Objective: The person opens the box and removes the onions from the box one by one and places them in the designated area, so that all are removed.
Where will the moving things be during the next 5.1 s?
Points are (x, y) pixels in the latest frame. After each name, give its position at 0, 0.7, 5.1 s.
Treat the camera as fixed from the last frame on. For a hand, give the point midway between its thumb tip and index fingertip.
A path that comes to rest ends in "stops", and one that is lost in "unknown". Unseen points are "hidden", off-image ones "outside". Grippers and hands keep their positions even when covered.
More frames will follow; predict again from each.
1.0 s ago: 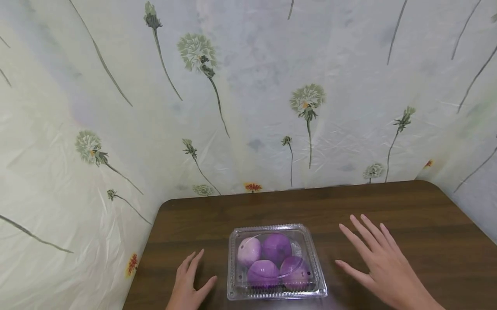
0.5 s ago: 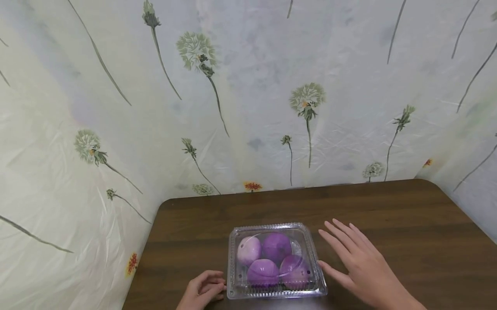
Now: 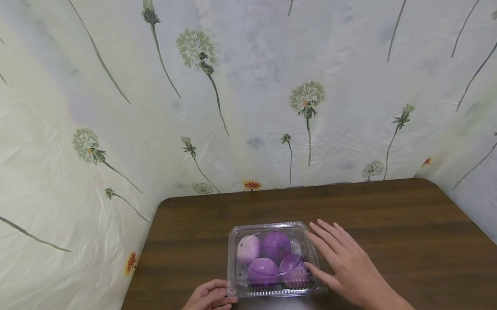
right hand: (313, 244) (268, 267) (234, 270)

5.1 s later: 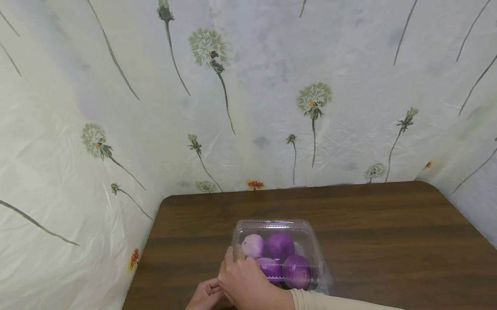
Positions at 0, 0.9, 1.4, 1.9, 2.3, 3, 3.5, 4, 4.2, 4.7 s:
clear plastic clamshell box: (280, 258) (281, 258) (281, 256) (280, 249) (279, 245) (278, 243) (277, 247) stops
right hand: (239, 267) (263, 224) (304, 212) (316, 187) (314, 190) (310, 196) (308, 202) (309, 206) stops

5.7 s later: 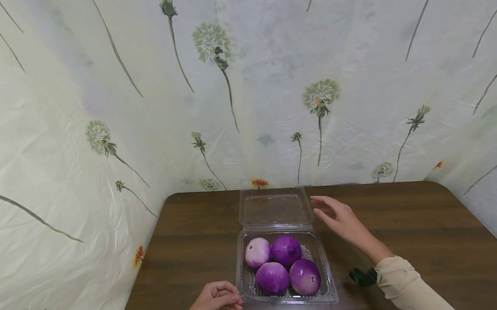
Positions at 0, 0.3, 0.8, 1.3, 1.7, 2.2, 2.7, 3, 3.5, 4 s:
right hand: (319, 202) (308, 219) (295, 249) (286, 264) (283, 271) (281, 274) (281, 274) (281, 275) (282, 275) (282, 271)

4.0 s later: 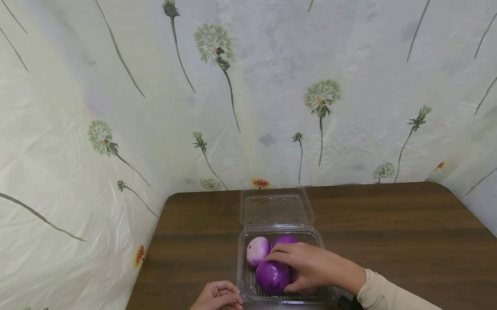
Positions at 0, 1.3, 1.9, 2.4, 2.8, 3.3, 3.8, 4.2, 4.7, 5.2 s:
large deep purple onion: (273, 276) (288, 254) (310, 240) (328, 233) (341, 234) (349, 239) (351, 242) stops
right hand: (283, 271) (301, 248) (322, 236) (340, 230) (352, 231) (360, 235) (362, 238) stops

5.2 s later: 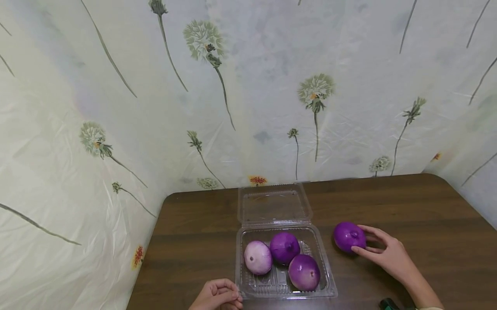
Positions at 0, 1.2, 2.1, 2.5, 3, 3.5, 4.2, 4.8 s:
right hand: (361, 233) (361, 233) (364, 231) (369, 228) (355, 229) (332, 232) (307, 238) (297, 241)

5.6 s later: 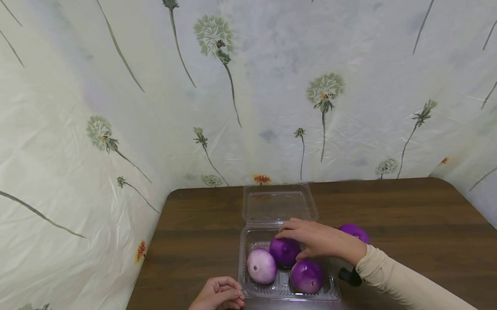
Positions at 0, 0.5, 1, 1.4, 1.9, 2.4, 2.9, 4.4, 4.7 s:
deep purple onion with pointed tip: (285, 251) (284, 252) (283, 250) (284, 246) (288, 243) (299, 234) (316, 229) (374, 222) (383, 228)
right hand: (295, 246) (294, 246) (292, 245) (292, 242) (298, 237) (310, 231) (327, 226) (387, 222) (396, 225)

